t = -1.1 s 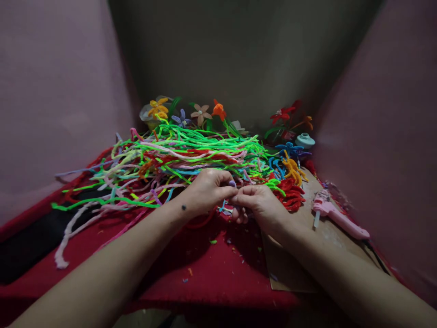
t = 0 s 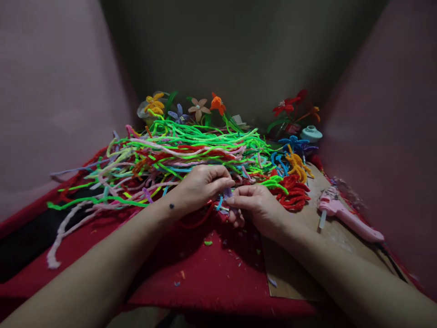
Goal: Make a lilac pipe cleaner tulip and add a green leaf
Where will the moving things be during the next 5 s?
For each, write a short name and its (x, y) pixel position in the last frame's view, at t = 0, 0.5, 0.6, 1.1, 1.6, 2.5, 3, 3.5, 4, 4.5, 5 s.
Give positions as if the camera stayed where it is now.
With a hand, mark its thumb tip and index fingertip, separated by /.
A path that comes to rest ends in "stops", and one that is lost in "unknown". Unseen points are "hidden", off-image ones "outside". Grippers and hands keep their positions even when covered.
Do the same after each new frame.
lilac pipe cleaner petal: (228, 192) (230, 194) (230, 192) (230, 188) (241, 180) (248, 185) (246, 185) (273, 197) (270, 198) (264, 196) (263, 175)
lilac pipe cleaner petal: hidden hidden hidden hidden hidden hidden (274, 211) (274, 211) (272, 206) (270, 195) (265, 186)
left hand: (234, 182)/(230, 191) (235, 187)/(231, 195) (236, 185)/(231, 194) (236, 176)/(228, 192) (234, 174)/(229, 184) (236, 192)/(230, 198) (238, 191)/(232, 196) (262, 197)/(257, 206) (264, 216)/(265, 204) (260, 203)/(255, 205) (253, 188)/(249, 187)
right hand: (224, 201)/(233, 210) (227, 198)/(237, 211) (227, 200)/(236, 212) (229, 198)/(235, 210) (234, 189)/(233, 189) (238, 187)/(235, 188) (271, 160)/(260, 159) (297, 178)/(294, 188) (291, 206)/(283, 207) (281, 192)/(280, 196) (293, 187)/(287, 189)

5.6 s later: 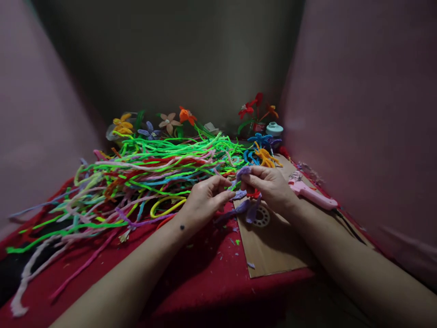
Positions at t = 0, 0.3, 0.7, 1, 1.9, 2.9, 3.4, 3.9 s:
pink hot glue gun: (309, 193) (309, 193) (309, 193) (300, 178) hidden (247, 173) (235, 178) (231, 180)
lilac pipe cleaner petal: (243, 172) (238, 177) (231, 179) (227, 179) (221, 174) (193, 164) stops
left hand: (236, 191)/(234, 187) (238, 187)/(236, 191) (237, 190)/(234, 196) (232, 185)/(229, 191) (227, 182)/(224, 188) (197, 173)/(204, 173) (199, 173)/(202, 182) (197, 174)/(200, 181)
right hand: (241, 175)/(240, 182) (237, 179)/(233, 187) (235, 183)/(229, 187) (300, 178)/(292, 169) unknown

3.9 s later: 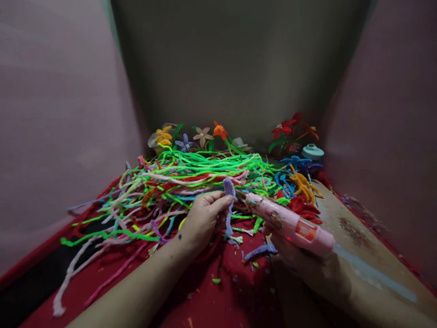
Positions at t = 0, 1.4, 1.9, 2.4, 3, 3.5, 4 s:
pink hot glue gun: (288, 223) (289, 216) (310, 203) (335, 187) (369, 174) (311, 209) (296, 214)
lilac pipe cleaner petal: (229, 189) (235, 193) (235, 194) (235, 192) (276, 235) (239, 193) (238, 195)
left hand: (234, 197)/(235, 205) (239, 204)/(237, 212) (239, 204)/(238, 213) (238, 204)/(238, 209) (280, 244)/(273, 258) (247, 204)/(241, 213) (244, 205)/(239, 215)
right hand: (271, 231)/(260, 204) (273, 232)/(269, 220) unknown

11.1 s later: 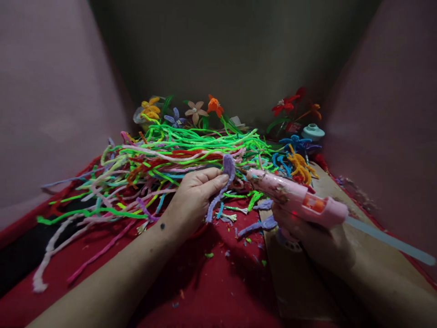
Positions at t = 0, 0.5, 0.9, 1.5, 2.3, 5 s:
left hand: (232, 177)/(232, 186) (233, 175)/(232, 186) (232, 174)/(228, 186) (230, 174)/(227, 187) (229, 174)/(224, 189) (233, 178)/(224, 192)

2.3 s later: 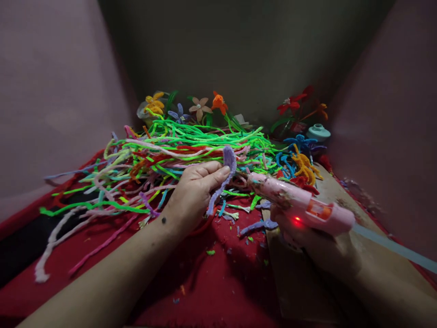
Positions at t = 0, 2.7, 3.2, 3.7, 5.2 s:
pink hot glue gun: hidden hidden hidden (374, 197) (417, 263)
lilac pipe cleaner petal: (229, 159) (234, 164) (240, 169) (238, 168) (241, 171)
left hand: (234, 171)/(229, 186) (238, 175)/(228, 189) (244, 180)/(238, 192) (241, 179)/(232, 191) (246, 182)/(238, 195)
right hand: (279, 216)/(264, 184) (279, 214)/(271, 180) (281, 212)/(274, 175) (349, 217)/(342, 195) (294, 226)/(290, 236)

